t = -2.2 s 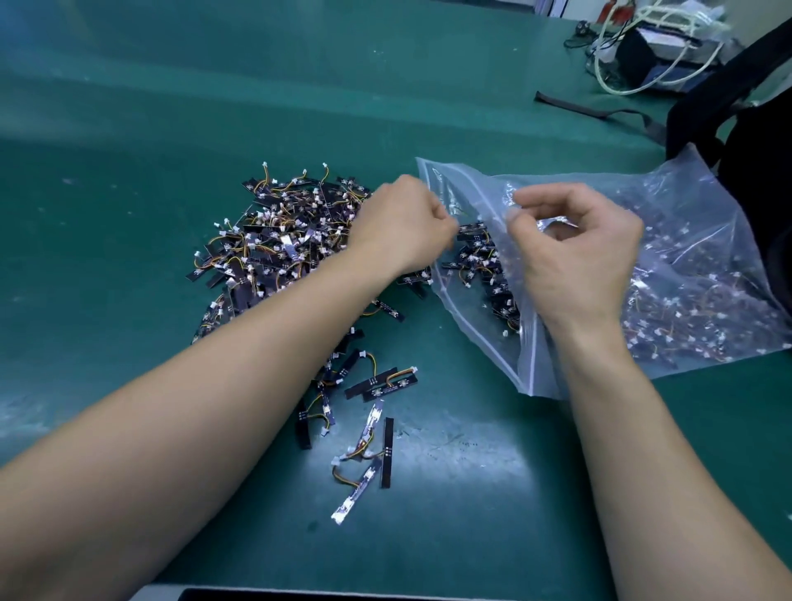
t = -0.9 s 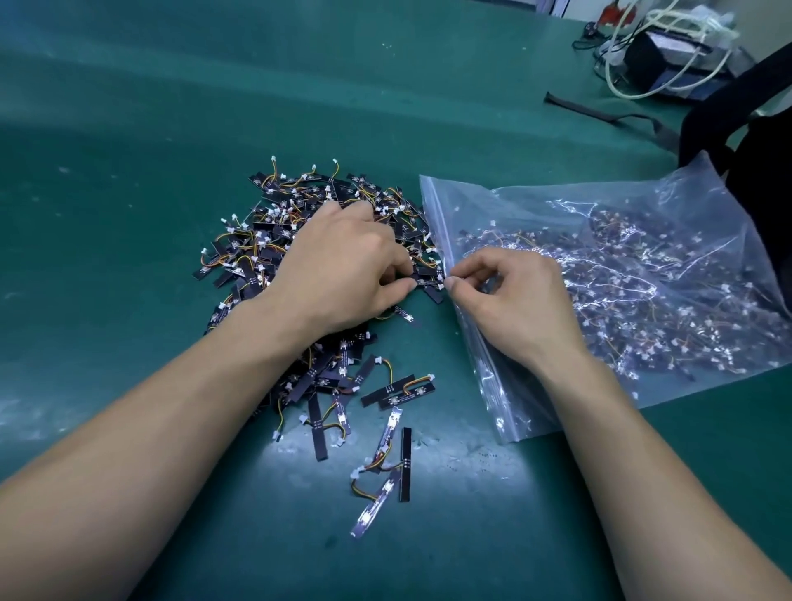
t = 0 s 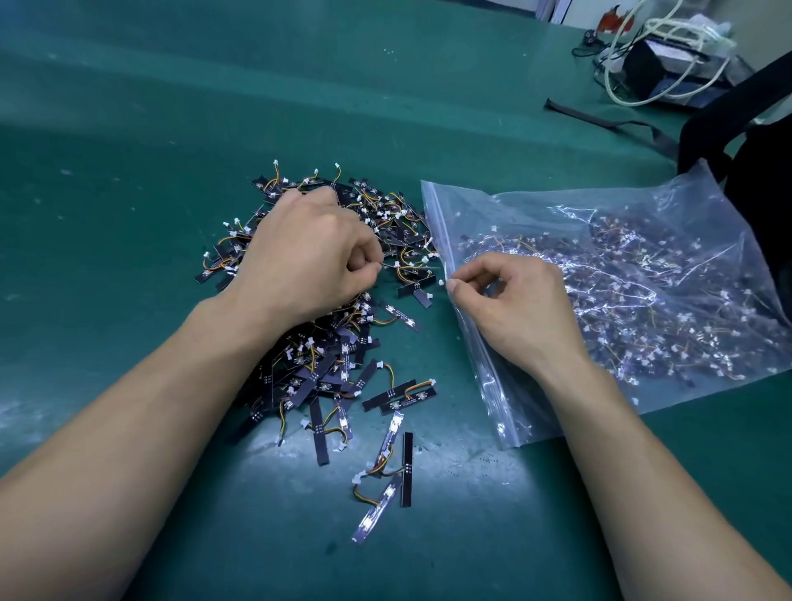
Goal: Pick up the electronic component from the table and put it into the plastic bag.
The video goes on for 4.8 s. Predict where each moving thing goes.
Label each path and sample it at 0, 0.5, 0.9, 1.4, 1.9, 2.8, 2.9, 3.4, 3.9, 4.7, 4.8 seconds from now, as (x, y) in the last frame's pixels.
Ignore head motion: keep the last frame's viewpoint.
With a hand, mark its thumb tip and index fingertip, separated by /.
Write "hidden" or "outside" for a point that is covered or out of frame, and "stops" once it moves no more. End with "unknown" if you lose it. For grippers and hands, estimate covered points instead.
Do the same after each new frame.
black circuit strip with wire: (396, 261) (398, 245) (400, 248) (421, 267) (430, 270) stops
left hand: (375, 257)/(374, 263) (376, 237)/(369, 241) (378, 241)/(370, 247) (404, 259)/(396, 262) (410, 260)/(401, 265) (413, 267)/(407, 260) stops
right hand: (451, 281)/(454, 287) (454, 279)/(456, 279) (460, 282)/(450, 252) (435, 274)/(438, 276) (435, 276)/(438, 269) (442, 269)/(439, 271) (443, 269)/(440, 271) (440, 271)/(442, 276) (438, 273)/(438, 268) (438, 270)/(437, 271) (441, 270)/(438, 275)

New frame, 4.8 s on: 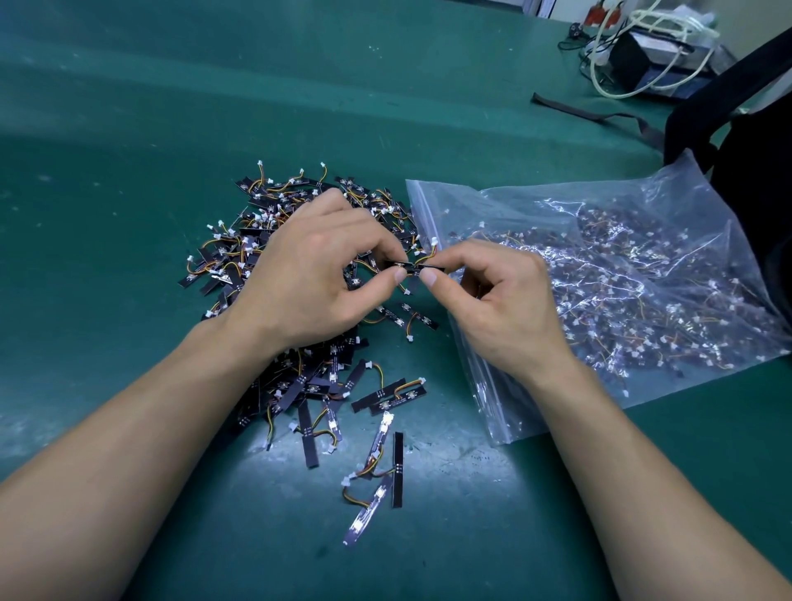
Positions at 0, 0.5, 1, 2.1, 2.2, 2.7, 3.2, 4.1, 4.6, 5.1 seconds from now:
clear plastic zip bag: (596, 296) (596, 296) (596, 296) (596, 296) (596, 296) (596, 296) (596, 296) (602, 296) (622, 290) (617, 291)
black circuit strip with wire: (415, 268) (415, 268) (416, 267) (415, 269) (414, 270) (413, 272) (411, 270) (399, 273) (451, 253) hidden
left hand: (399, 267)/(393, 263) (395, 258)/(389, 264) (397, 261)/(388, 264) (400, 268)/(397, 266) (399, 266)/(393, 269) (401, 269)/(398, 267) (397, 266)/(394, 270) (390, 261)/(374, 262) (440, 232)/(435, 234) (432, 241)/(443, 231)
right hand: (428, 268)/(425, 273) (425, 271)/(422, 267) (426, 270)/(423, 269) (429, 268)/(426, 274) (427, 270)/(425, 274) (426, 271)/(425, 276) (425, 272)/(423, 277) (467, 275)/(454, 262) (501, 241)/(492, 222) (483, 251)/(472, 240)

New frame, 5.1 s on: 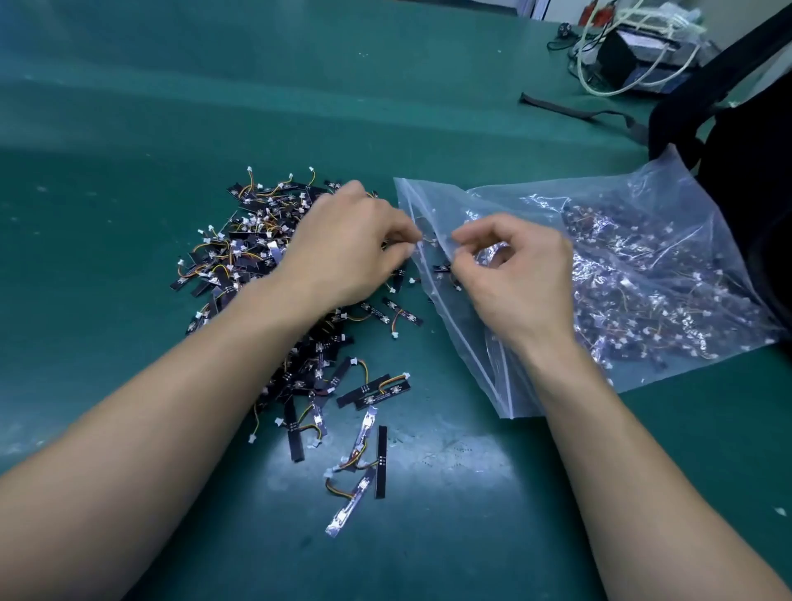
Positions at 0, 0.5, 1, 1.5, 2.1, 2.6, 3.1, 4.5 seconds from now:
clear plastic zip bag: (589, 283) (568, 288) stops
black circuit strip with wire: (403, 311) (400, 311) (401, 304) (395, 271) (397, 265) stops
left hand: (414, 240)/(425, 229) (394, 295)/(401, 284) (391, 300)/(387, 297) (390, 271)/(382, 266) (390, 265)/(383, 262) (385, 262)/(380, 262) (390, 266)/(380, 266) (382, 260)/(377, 262)
right hand: (463, 248)/(452, 238) (420, 283)/(420, 275) (423, 277)/(419, 275) (411, 275)/(407, 275) (412, 268)/(408, 264) (410, 272)/(409, 258) (416, 263)/(414, 258) (407, 269)/(406, 261)

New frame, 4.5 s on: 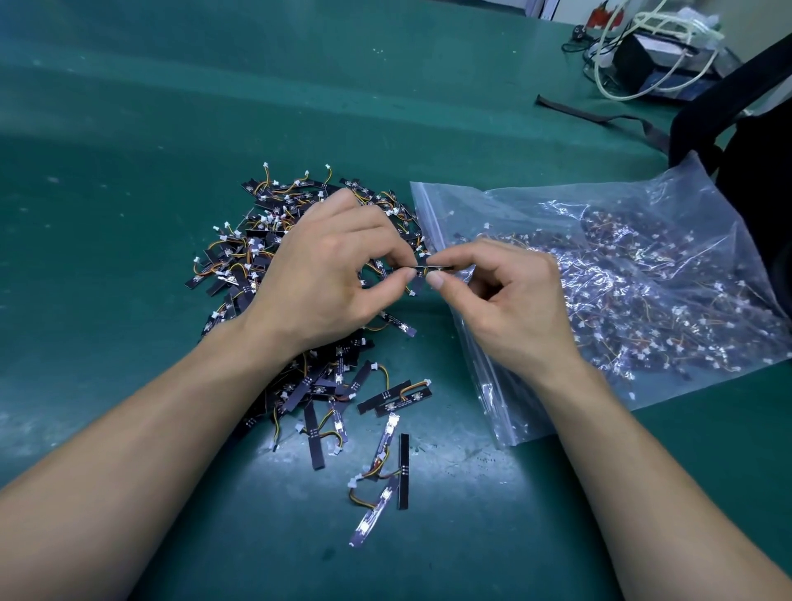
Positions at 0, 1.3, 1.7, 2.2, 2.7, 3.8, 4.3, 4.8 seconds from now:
clear plastic zip bag: (600, 299) (600, 299) (600, 299) (600, 299) (614, 299) (622, 298) (607, 298) (607, 298)
left hand: (406, 264)/(401, 265) (408, 263)/(405, 263) (408, 265)/(405, 263) (408, 270)/(402, 272) (405, 271)/(379, 274) (396, 247)/(400, 246) (401, 276)/(399, 266) (386, 235)/(383, 241)
right hand: (432, 273)/(430, 265) (434, 273)/(436, 259) (436, 270)/(434, 270) (447, 273)/(442, 266) (461, 292)/(468, 291) (466, 285)/(466, 293) (451, 285)/(459, 296) (445, 279)/(448, 242)

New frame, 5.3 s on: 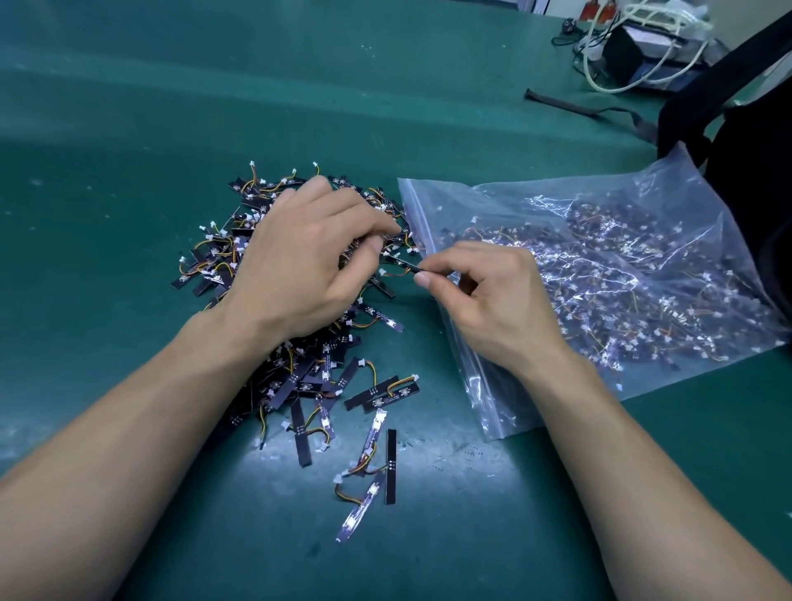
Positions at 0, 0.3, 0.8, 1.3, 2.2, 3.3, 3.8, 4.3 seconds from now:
black circuit strip with wire: (403, 263) (410, 265) (412, 266) (413, 268) (414, 268) (414, 260) stops
left hand: (376, 233)/(389, 227) (400, 255)/(388, 258) (402, 257)/(393, 258) (406, 262)/(395, 251) (403, 262)/(394, 263) (401, 252)/(392, 252) (398, 250)/(389, 256) (394, 247)/(386, 255)

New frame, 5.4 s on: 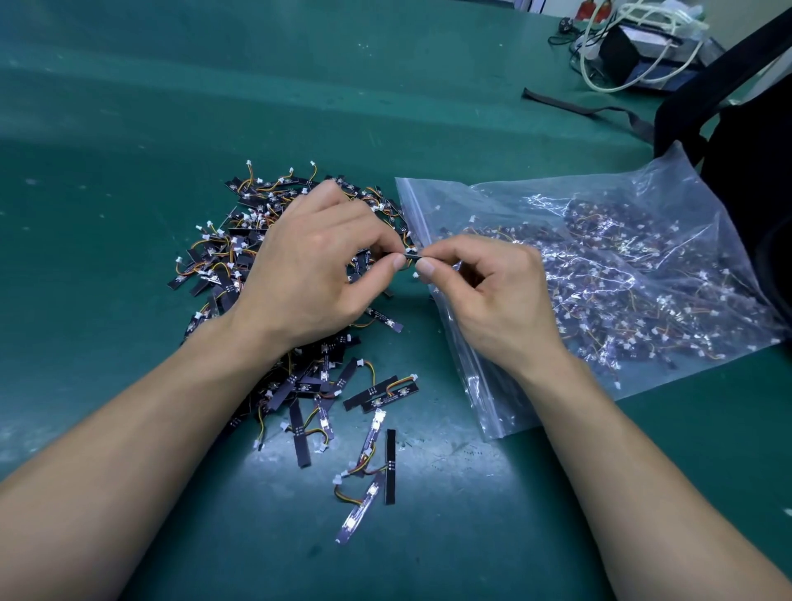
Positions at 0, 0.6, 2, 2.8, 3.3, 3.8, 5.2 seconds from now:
black circuit strip with wire: (413, 257) (414, 254) (393, 240) hidden hidden hidden hidden
black circuit strip with wire: hidden hidden hidden (402, 275) (409, 258) stops
left hand: (396, 250)/(390, 252) (392, 250)/(384, 252) (375, 236)/(383, 231) (401, 269)/(396, 265) (393, 258)/(384, 259) stops
right hand: (424, 258)/(420, 262) (423, 257)/(424, 255) (465, 261)/(450, 247) (407, 283)/(408, 277) (427, 258)/(427, 264) (426, 262)/(423, 266) (420, 265)/(418, 263)

